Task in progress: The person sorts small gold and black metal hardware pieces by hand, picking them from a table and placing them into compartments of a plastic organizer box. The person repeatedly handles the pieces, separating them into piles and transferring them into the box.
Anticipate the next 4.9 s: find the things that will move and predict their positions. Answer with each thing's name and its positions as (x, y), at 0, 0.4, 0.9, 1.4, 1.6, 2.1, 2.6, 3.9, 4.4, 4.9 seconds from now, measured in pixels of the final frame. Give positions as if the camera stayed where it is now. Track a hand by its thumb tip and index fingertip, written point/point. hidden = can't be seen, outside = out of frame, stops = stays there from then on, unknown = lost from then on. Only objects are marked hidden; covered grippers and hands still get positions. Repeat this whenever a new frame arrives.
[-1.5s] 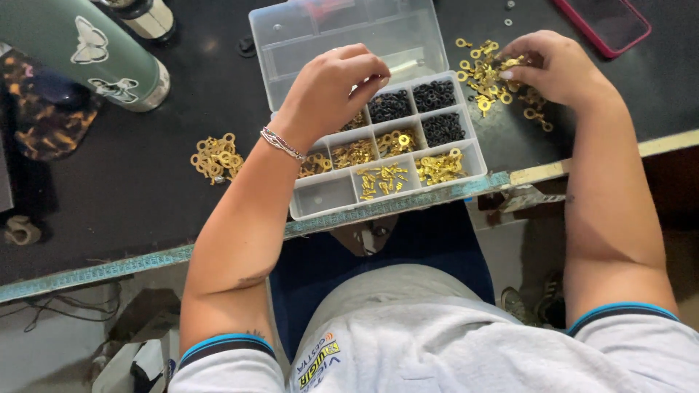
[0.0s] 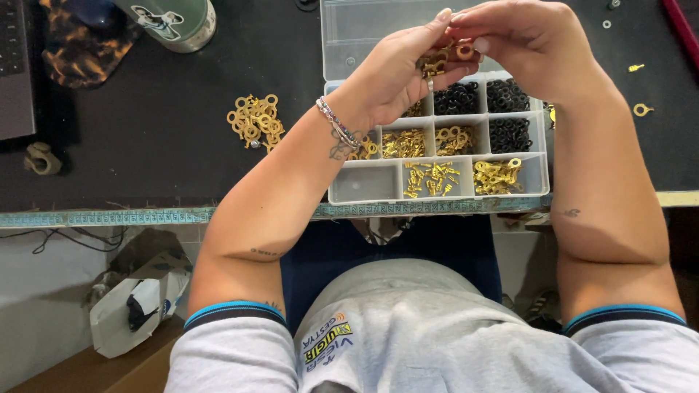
handful of gold ring terminals: (436, 59) (437, 62) (437, 73) (433, 63) (438, 66) hidden hidden hidden hidden (390, 20)
large gold ring terminal: (464, 50) (464, 53) (466, 59) (462, 48) (468, 43) (461, 41) (464, 37) (375, 111) hidden hidden
left hand: (450, 14)/(471, 38) (445, 11)/(473, 38) (445, 11)/(482, 48) (444, 14)/(476, 22) (462, 36)/(475, 24) (458, 37)/(470, 30) (465, 48)/(465, 32) unknown
right hand: (475, 44)/(457, 25) (474, 47)/(472, 12) (466, 39)/(469, 35) (474, 41)/(477, 34) (475, 42)/(482, 33) (476, 38)/(479, 31) (479, 28)/(485, 28) (378, 111)/(382, 103) (281, 114)/(266, 90) (403, 30)/(406, 12)

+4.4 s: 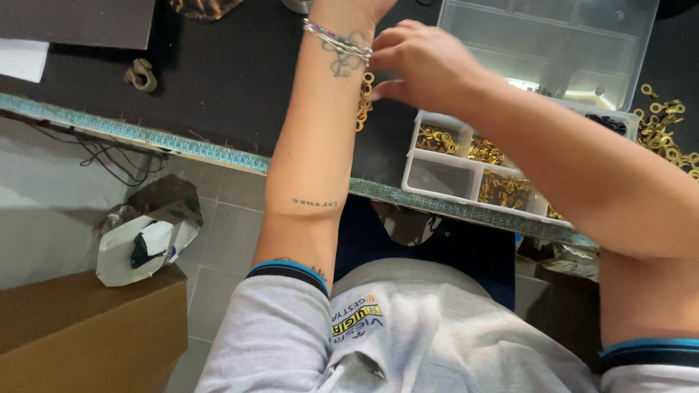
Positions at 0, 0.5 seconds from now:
right hand: (373, 97)/(366, 72) (524, 47)/(534, 32)

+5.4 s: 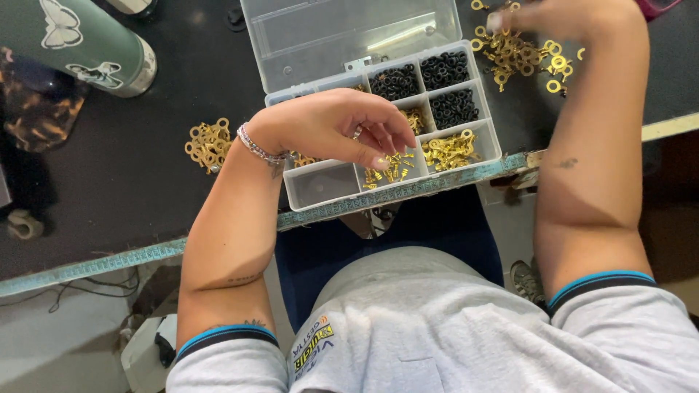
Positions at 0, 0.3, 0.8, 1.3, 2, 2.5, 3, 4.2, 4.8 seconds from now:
handful of gold ring terminals: (509, 50) (516, 47) hidden hidden hidden (269, 83) (255, 82) (277, 86) (288, 86)
left hand: (386, 169)/(410, 145) (391, 165)/(415, 143) (394, 163)/(417, 142) (399, 131)/(419, 120) (302, 25)/(375, 52) (329, 34)/(343, 41) (329, 34)/(372, 40) (339, 39)/(388, 41) (345, 39)/(385, 41)

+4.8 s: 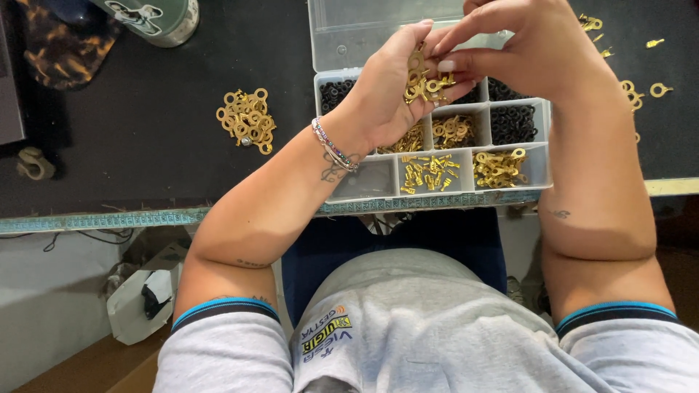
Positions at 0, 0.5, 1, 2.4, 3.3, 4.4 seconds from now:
left hand: (429, 25)/(472, 36) (424, 15)/(476, 33) (404, 1)/(482, 44) (398, 3)/(480, 24) (402, 7)/(479, 24) (405, 11)/(475, 28)
right hand: (442, 57)/(442, 47) (473, 77)/(479, 66) (445, 77)/(443, 61) (430, 94)/(425, 67) (427, 84)/(428, 71) (475, 106)/(468, 86)

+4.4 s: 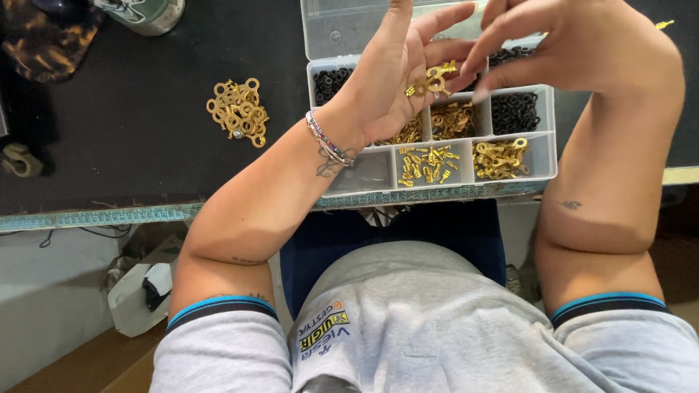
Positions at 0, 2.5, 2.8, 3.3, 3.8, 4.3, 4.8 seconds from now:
handful of gold ring terminals: (433, 80) (432, 78) (416, 89) (438, 86) hidden hidden hidden
large gold ring terminal: (436, 75) (256, 120) stops
left hand: outside/(475, 10) outside/(463, 3) outside outside/(490, 30) outside/(471, 23) outside/(466, 16) outside/(462, 6)

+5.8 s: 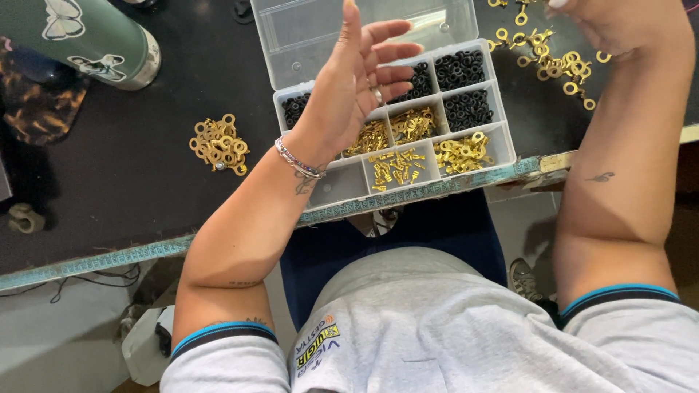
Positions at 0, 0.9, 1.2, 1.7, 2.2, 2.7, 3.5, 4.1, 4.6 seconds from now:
small bunch of gold terminals: hidden (407, 84) (400, 79) (407, 76) (411, 69) (393, 83) (398, 77) (396, 84) hidden
gold ring terminal: hidden hidden hidden (413, 72) (422, 61) (431, 75) hidden hidden hidden
left hand: (348, 16)/(412, 30) (399, 43)/(427, 61) (384, 32)/(426, 54) (405, 58)/(428, 46) (412, 75)/(428, 50) (399, 50)/(425, 49) (400, 50)/(427, 49) (404, 57)/(427, 50) (450, 125)/(482, 123)
right hand: (557, 3)/(555, 3) (426, 74)/(409, 57) (416, 61)/(410, 40) (422, 56)/(420, 48) (427, 36)/(424, 38) (433, 62)/(429, 64) (422, 76)/(416, 64) (425, 65)/(420, 62) unknown

